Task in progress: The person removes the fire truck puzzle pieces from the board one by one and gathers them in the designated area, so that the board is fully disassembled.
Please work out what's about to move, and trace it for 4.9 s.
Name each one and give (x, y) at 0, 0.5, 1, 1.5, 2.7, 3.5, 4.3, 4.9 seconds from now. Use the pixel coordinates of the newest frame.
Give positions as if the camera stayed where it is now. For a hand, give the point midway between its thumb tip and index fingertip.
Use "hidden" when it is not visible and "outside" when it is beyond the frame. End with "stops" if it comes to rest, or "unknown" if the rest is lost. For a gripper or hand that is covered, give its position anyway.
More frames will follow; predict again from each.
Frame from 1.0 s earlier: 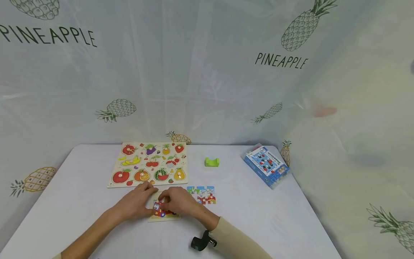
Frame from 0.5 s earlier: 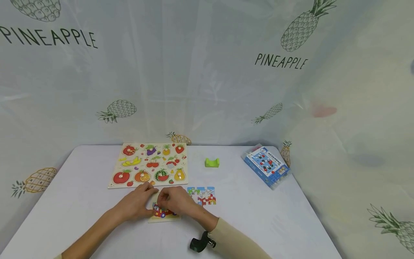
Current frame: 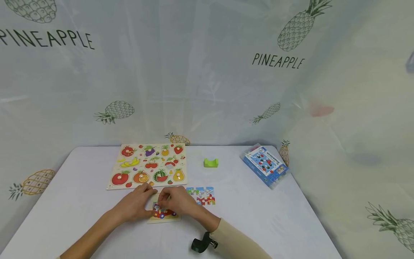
white and red fire truck puzzle piece: (157, 206) (175, 198) (189, 201) (190, 201) (190, 202) hidden hidden hidden
left hand: (155, 207) (155, 207) (155, 207) (155, 207) (155, 206) (160, 218) stops
right hand: (158, 207) (177, 197) (190, 200) (191, 202) (191, 201) (172, 214) (172, 213) (181, 208)

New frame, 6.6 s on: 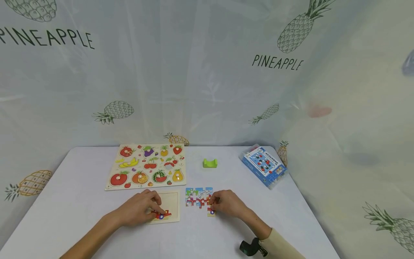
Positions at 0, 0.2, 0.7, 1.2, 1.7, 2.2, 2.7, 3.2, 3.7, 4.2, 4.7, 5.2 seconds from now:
fire truck rear wheel puzzle piece: (163, 216) (163, 216) (163, 216) (163, 216) (162, 215) (162, 215) (162, 214) (185, 199) (199, 211) stops
right hand: (212, 210) (212, 210) (205, 202) (173, 210) (161, 219) (161, 219) (165, 213) (185, 199) (199, 211) stops

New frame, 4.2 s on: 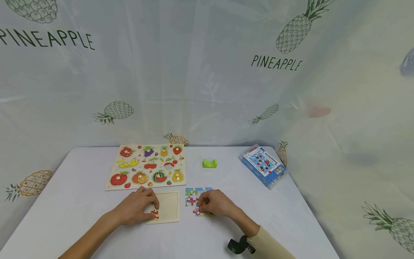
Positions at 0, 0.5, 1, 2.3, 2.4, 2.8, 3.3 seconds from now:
red striped corner puzzle piece: (155, 214) (155, 214) (155, 214) (154, 214) (154, 214) (155, 214) (177, 199)
right hand: (199, 212) (199, 213) (199, 210) (152, 218) (152, 218) (155, 213) (177, 196)

